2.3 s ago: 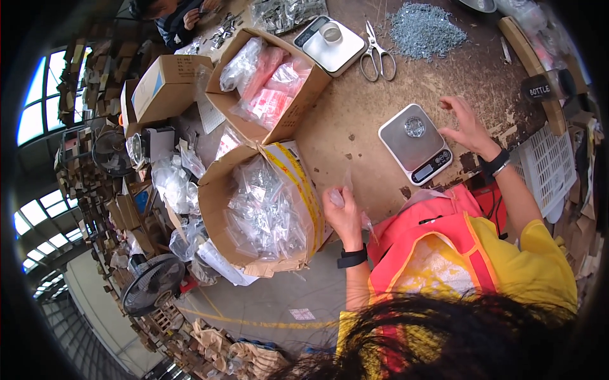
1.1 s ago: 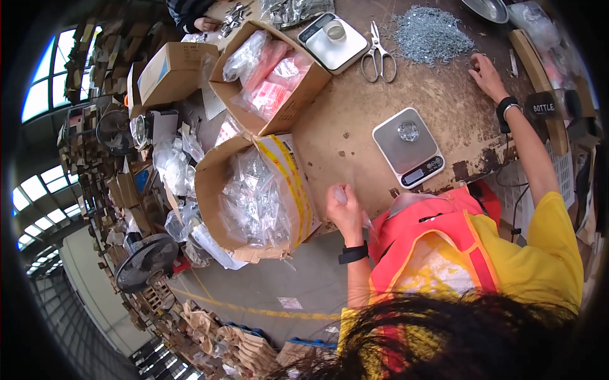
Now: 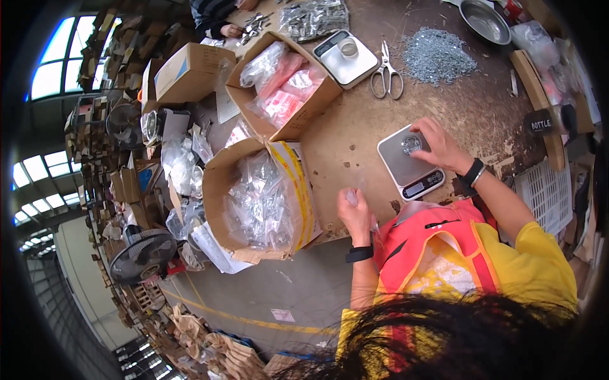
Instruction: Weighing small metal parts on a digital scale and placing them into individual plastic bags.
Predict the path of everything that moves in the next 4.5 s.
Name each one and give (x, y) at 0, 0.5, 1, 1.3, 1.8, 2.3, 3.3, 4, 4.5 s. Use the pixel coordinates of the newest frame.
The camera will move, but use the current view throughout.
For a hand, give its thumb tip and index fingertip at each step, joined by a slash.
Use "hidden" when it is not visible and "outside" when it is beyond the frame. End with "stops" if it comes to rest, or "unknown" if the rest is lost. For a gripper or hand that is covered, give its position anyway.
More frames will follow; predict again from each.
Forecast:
small clear plastic cup: (411, 144) (411, 144) (411, 144) (397, 176) (390, 182) (399, 148) (465, 86) (413, 154) (413, 154)
bunch of small clear plastic bags: (352, 197) (347, 200) (347, 198) (357, 191) (374, 192) (367, 187) (354, 197) (358, 194) (362, 194)
left hand: (357, 190)/(354, 192) (352, 193)/(348, 196) (354, 189)/(350, 193) (361, 185)/(356, 187) (380, 189)/(376, 186) (370, 187)/(367, 183) (357, 201)/(357, 198) (367, 188)/(366, 187) (368, 190)/(367, 186)
right hand: (417, 153)/(416, 131) (416, 168)/(413, 140) (417, 172)/(411, 140) (400, 185)/(395, 160) (389, 194)/(390, 170) (390, 164)/(402, 147) (459, 91)/(467, 74) (389, 193)/(378, 188) (386, 181)/(384, 175)

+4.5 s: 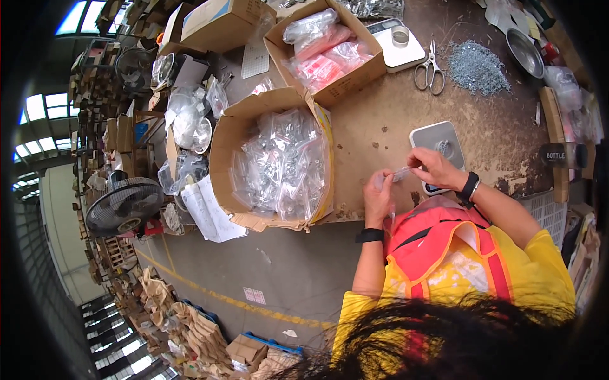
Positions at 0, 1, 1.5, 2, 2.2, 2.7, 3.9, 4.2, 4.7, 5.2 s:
bunch of small clear plastic bags: (386, 179) (356, 184) (361, 174) (388, 165) (391, 166) (398, 170) (366, 177) (364, 177) (368, 182) (359, 190)
left hand: (392, 176)/(390, 172) (359, 179)/(360, 177) (371, 157)/(372, 162) (384, 147)/(390, 156) (398, 157)/(403, 159) (414, 164)/(413, 168) (379, 166)/(378, 170) (378, 168)/(377, 171) (382, 172)/(379, 176) (372, 180)/(371, 182)
right hand: (414, 170)/(413, 163) (436, 154)/(436, 152) (441, 180)/(442, 168) (437, 165)/(440, 165) (445, 152)/(445, 151) (447, 151)/(448, 141) (468, 97)/(475, 93) (476, 97)/(478, 96) (457, 146)/(459, 141) (441, 166)/(441, 139)

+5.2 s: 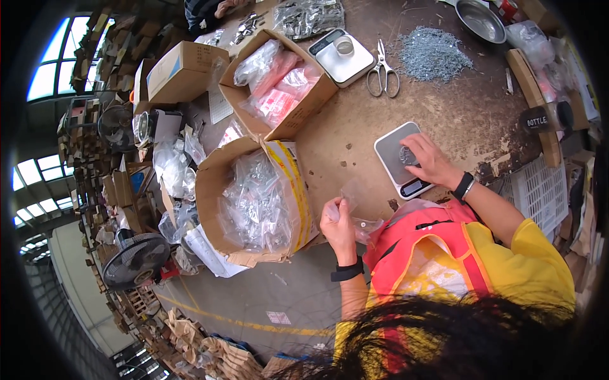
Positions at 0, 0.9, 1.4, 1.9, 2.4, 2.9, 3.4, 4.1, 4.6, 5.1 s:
small clear plastic cup: (408, 155) (408, 155) (408, 155) (408, 155) (408, 155) (408, 155) (408, 155) (408, 155) (392, 182) (375, 195)
bunch of small clear plastic bags: (334, 211) (333, 208) (336, 209) (336, 206) (341, 204) (337, 210) (332, 215) (330, 213) (346, 198) (359, 203)
left hand: (343, 199)/(344, 201) (341, 198)/(342, 197) (344, 198)/(344, 196) (345, 196)/(345, 195) (348, 196)/(349, 194) (344, 202)/(342, 206) (341, 205)/(339, 210) (338, 203)/(335, 208) (351, 192)/(346, 193) (362, 198)/(358, 194)
right hand: (412, 168)/(405, 142) (436, 86)/(439, 84) (445, 81)/(448, 79) (439, 91)/(439, 88) (418, 156)/(414, 145) (413, 167)/(406, 137) (442, 156)/(447, 126) (421, 166)/(427, 128) (390, 193)/(391, 166) (371, 206)/(378, 182)

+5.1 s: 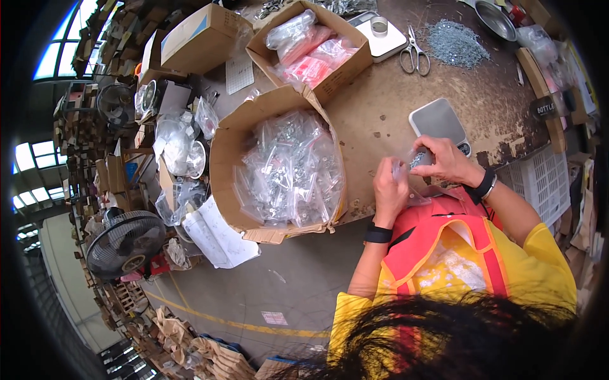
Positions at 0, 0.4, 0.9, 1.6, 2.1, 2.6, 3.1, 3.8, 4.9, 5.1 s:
small clear plastic cup: (422, 158) (412, 148) (477, 103) (485, 107) (485, 107) (485, 107) (485, 107) (485, 107) (477, 59) (486, 63)
bunch of small clear plastic bags: (399, 171) (396, 170) (380, 161) (382, 151) (385, 157) (390, 155) (390, 154) (389, 159) (451, 171) (458, 167)
left hand: (402, 167)/(398, 161) (404, 168)/(402, 166) (384, 160)/(385, 149) (388, 148)/(391, 145) (392, 154)/(389, 150) (395, 152)/(394, 151) (398, 152)/(396, 152) (392, 152)/(391, 152) (462, 165)/(460, 168) (470, 168)/(469, 166)
right hand: (415, 172)/(419, 149) (400, 161)/(424, 149) (468, 100)/(474, 90) (422, 127)/(421, 120) (410, 147)/(407, 140) (413, 141)/(409, 133) (414, 142)/(414, 135) (440, 127)/(442, 124) (482, 65)/(482, 50) (482, 68)/(486, 53)

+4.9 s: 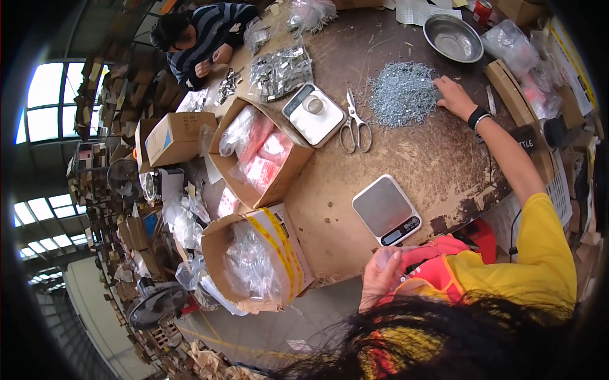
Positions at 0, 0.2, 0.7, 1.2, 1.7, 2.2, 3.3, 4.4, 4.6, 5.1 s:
small clear plastic cup: (438, 95) (446, 100) (423, 141) (386, 205) hidden hidden (384, 206) stops
bunch of small clear plastic bags: (383, 259) (385, 261) (358, 253) (343, 239) (332, 249) (346, 247) (330, 257) (333, 252) (347, 246) (318, 258)
left hand: (395, 253)/(398, 251) (395, 263)/(401, 254) (365, 248)/(368, 243) (348, 231)/(352, 227) (348, 245)/(343, 239) (360, 246)/(359, 244) (347, 250)/(345, 249) (349, 245)/(348, 244) (362, 236)/(361, 235) (328, 249)/(327, 248)
right hand: (443, 102)/(441, 84) (441, 109)/(444, 89) (422, 156)/(422, 132) (391, 215)/(385, 193) (379, 235)/(383, 228) (375, 242)/(377, 233) (391, 205)/(389, 201) (398, 169)/(398, 161) (362, 236)/(369, 230) (395, 205)/(400, 201)

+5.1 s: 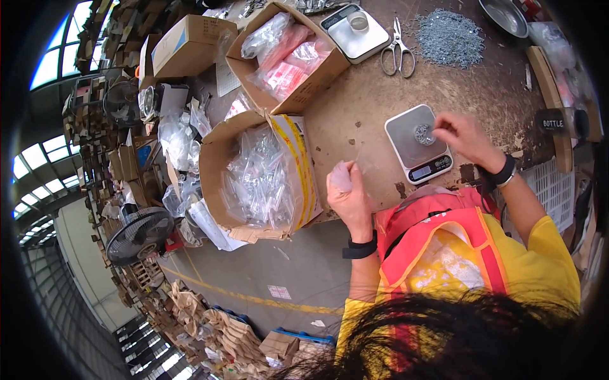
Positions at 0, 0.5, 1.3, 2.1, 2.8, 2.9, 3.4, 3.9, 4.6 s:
left hand: (355, 168)/(355, 167) (346, 177)/(344, 177) (357, 176)/(355, 176) (360, 176)/(359, 177) (359, 176)/(358, 177) (360, 176)/(359, 176) (359, 177)/(358, 177) (361, 176)/(359, 176) (355, 180)/(353, 180)
right hand: (438, 133)/(443, 130) (451, 137)/(453, 131) (425, 138)/(424, 132) (428, 135)/(429, 131) (426, 134)/(427, 132) (430, 130)/(432, 126) (432, 128)/(433, 124) (431, 140)/(424, 112) (448, 121)/(451, 110)

